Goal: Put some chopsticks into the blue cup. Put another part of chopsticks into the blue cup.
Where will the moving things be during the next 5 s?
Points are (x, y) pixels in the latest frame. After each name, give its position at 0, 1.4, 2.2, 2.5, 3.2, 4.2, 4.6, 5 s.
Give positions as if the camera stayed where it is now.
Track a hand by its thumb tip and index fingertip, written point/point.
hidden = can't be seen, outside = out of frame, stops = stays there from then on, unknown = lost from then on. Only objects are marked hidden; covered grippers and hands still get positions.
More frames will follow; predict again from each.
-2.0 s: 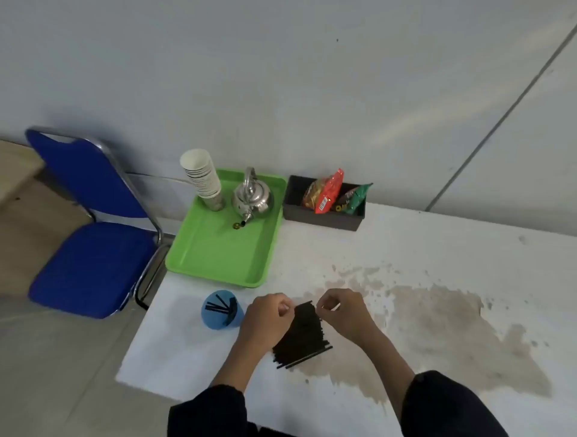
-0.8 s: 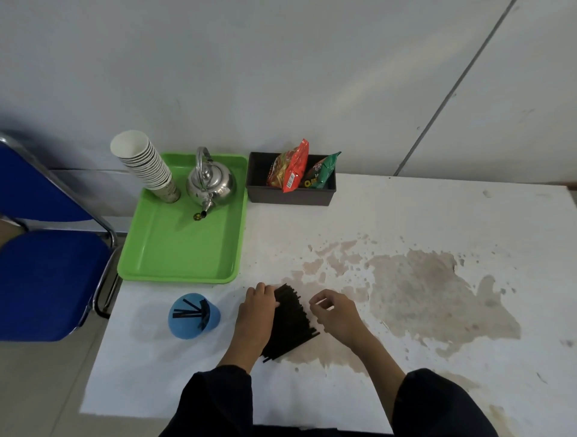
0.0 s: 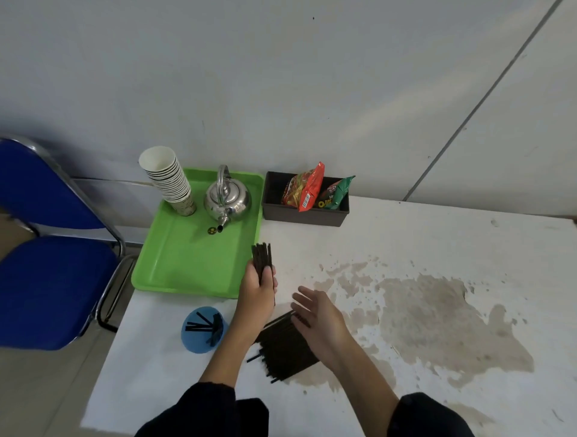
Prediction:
bundle of dark chopsticks: (262, 262) (198, 283) (166, 315) (181, 325) (202, 330) (208, 326) stops
left hand: (266, 265)/(275, 269) (205, 281)/(214, 276) (172, 310)/(179, 308) (188, 323)/(188, 331) (216, 327)/(197, 312) (223, 329)/(214, 297) (293, 341)/(289, 313) (303, 346)/(292, 318)
right hand: (311, 295)/(296, 290) (238, 276)/(202, 279) (225, 290)/(206, 290) (231, 313)/(221, 305) (244, 323)/(226, 307) (265, 329)/(248, 301) (319, 335)/(313, 313) (333, 337)/(321, 322)

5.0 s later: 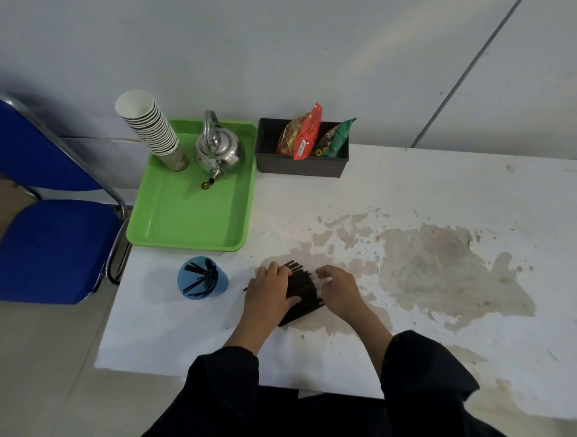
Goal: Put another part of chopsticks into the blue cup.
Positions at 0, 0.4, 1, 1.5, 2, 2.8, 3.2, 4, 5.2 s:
bundle of dark chopsticks: (296, 278) (295, 278) (285, 272) (259, 224) (246, 187) (240, 183) (227, 196) (174, 260) (200, 268)
left hand: (300, 295)/(289, 269) (297, 286)/(286, 274) (287, 275)/(280, 272) (263, 225)/(266, 234) (251, 173)/(262, 170) (245, 186)/(260, 188) (231, 193)/(238, 197) (181, 258)/(180, 276) (198, 271)/(198, 270)
right hand: (330, 286)/(319, 272) (333, 280)/(321, 268) (326, 277)/(317, 268) (306, 260)/(296, 253) (286, 224)/(258, 217) (266, 201)/(233, 196) (256, 203)/(221, 200) (237, 272)/(217, 257) (238, 275)/(214, 256)

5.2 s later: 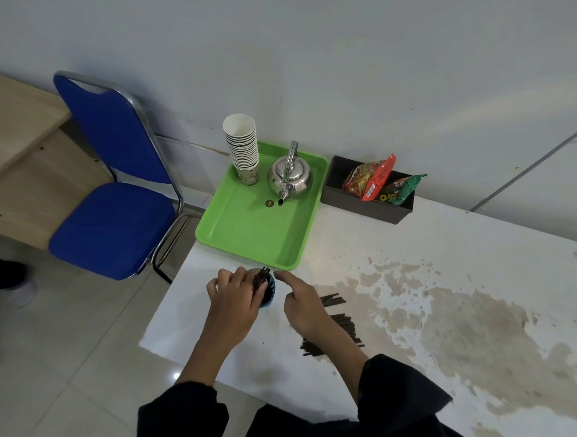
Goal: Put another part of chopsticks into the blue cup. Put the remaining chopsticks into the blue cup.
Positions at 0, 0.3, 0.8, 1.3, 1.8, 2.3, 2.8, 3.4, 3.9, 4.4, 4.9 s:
bundle of dark chopsticks: hidden hidden hidden hidden hidden (342, 329) (345, 328) (339, 317) (339, 321) (339, 262) (330, 245)
left hand: (259, 282)/(256, 281) (268, 290)/(262, 279) (263, 288)/(249, 258) (255, 285)/(249, 259) (268, 285)/(262, 257) (344, 350)/(335, 317) (343, 333)/(330, 313) (331, 322)/(326, 314) (323, 328)/(331, 316) (341, 257)/(350, 262) (333, 238)/(342, 246)
right hand: (295, 296)/(275, 272) (294, 292)/(274, 267) (285, 292)/(270, 262) (288, 307)/(264, 271) (295, 305)/(280, 266) (379, 320)/(360, 303) (397, 339)/(375, 318) (386, 336)/(369, 320) (384, 342)/(368, 325) (374, 302)/(360, 293) (354, 268)/(331, 255)

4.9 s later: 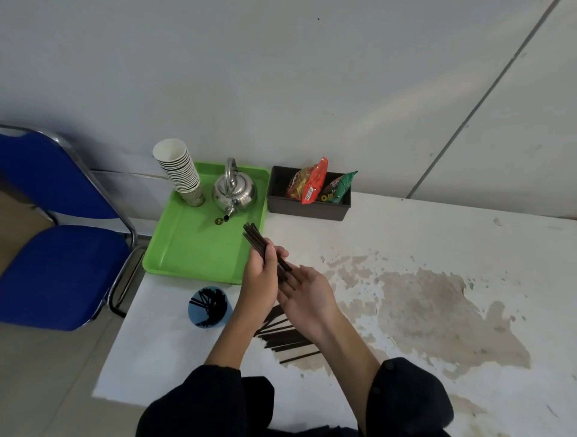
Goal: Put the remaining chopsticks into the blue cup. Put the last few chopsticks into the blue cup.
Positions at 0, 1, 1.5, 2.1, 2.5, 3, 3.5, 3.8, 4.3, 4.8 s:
bundle of dark chopsticks: (267, 250) (182, 281) (180, 296) (202, 300) (210, 304) stops
bundle of dark chopsticks: (285, 337) (285, 337) (285, 337) (285, 337) (285, 337) (285, 337) (285, 337) (285, 337) (285, 337) (306, 332)
left hand: (270, 244)/(280, 250) (181, 274)/(188, 279) (185, 293)/(191, 294) (201, 298)/(202, 302) (212, 307)/(207, 292) (198, 304)/(191, 279) (200, 309)/(194, 284) (204, 308)/(195, 283) (306, 343)/(281, 292) (304, 348)/(292, 310)
right hand: (294, 268)/(272, 261) (211, 283)/(204, 296) (223, 307)/(213, 290) (225, 306)/(214, 289) (227, 303)/(215, 291) (237, 310)/(211, 278) (224, 318)/(206, 289) (221, 317)/(211, 287) (325, 313)/(316, 286) (346, 336)/(331, 311)

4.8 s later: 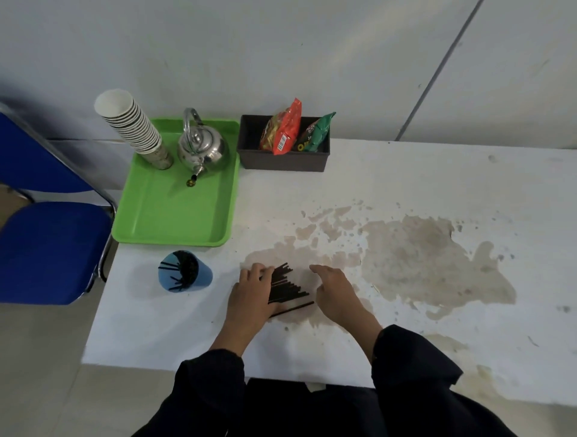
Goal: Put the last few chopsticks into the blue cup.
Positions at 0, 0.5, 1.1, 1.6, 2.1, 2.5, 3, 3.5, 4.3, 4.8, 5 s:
bundle of dark chopsticks: (283, 287) (287, 293) (291, 296) (292, 295) (270, 270) (250, 233) (212, 210) (168, 209) (159, 220) (156, 225) (138, 239)
left hand: (286, 303)/(272, 268) (295, 305)/(278, 280) (285, 302)/(273, 289) (259, 300)/(268, 298) (266, 265)/(273, 273) (248, 223)/(259, 220) (232, 209)/(243, 212) (210, 216)/(222, 216) (209, 235)/(220, 249) (210, 234)/(220, 247) (187, 239)/(199, 246)
right hand: (327, 288)/(312, 265) (329, 293)/(314, 272) (336, 293)/(318, 274) (332, 290)/(321, 273) (322, 281)/(312, 271) (287, 251)/(261, 249) (267, 224)/(239, 223) (235, 224)/(204, 220) (195, 180)/(179, 163) (194, 198)/(177, 193) (225, 212)/(219, 208)

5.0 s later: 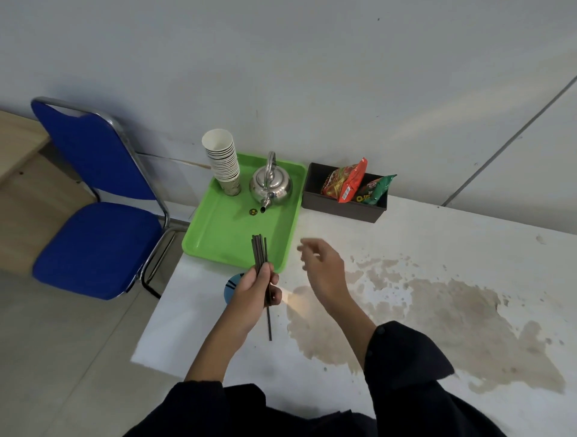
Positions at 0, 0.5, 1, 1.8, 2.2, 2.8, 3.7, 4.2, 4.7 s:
bundle of dark chopsticks: (261, 264) (240, 284) (246, 292) (255, 271) (236, 269) (205, 275) (217, 276) (227, 289) (233, 288)
single dark chopstick: (269, 321) (269, 321) (268, 306) (265, 275) (239, 283) hidden hidden hidden hidden
left hand: (268, 266)/(278, 274) (243, 278)/(253, 287) (250, 286)/(262, 294) (262, 269)/(272, 275) (244, 265)/(256, 272) (207, 271)/(221, 273) (223, 277)/(233, 274) (230, 289)/(235, 277) (233, 289)/(236, 275)
right hand: (303, 248)/(296, 243) (265, 320)/(273, 327) (284, 316)/(284, 319) (278, 277)/(275, 283) (251, 275)/(251, 279) (249, 295)/(243, 279) (250, 298)/(247, 288) (250, 300)/(250, 292) (250, 299)/(253, 291)

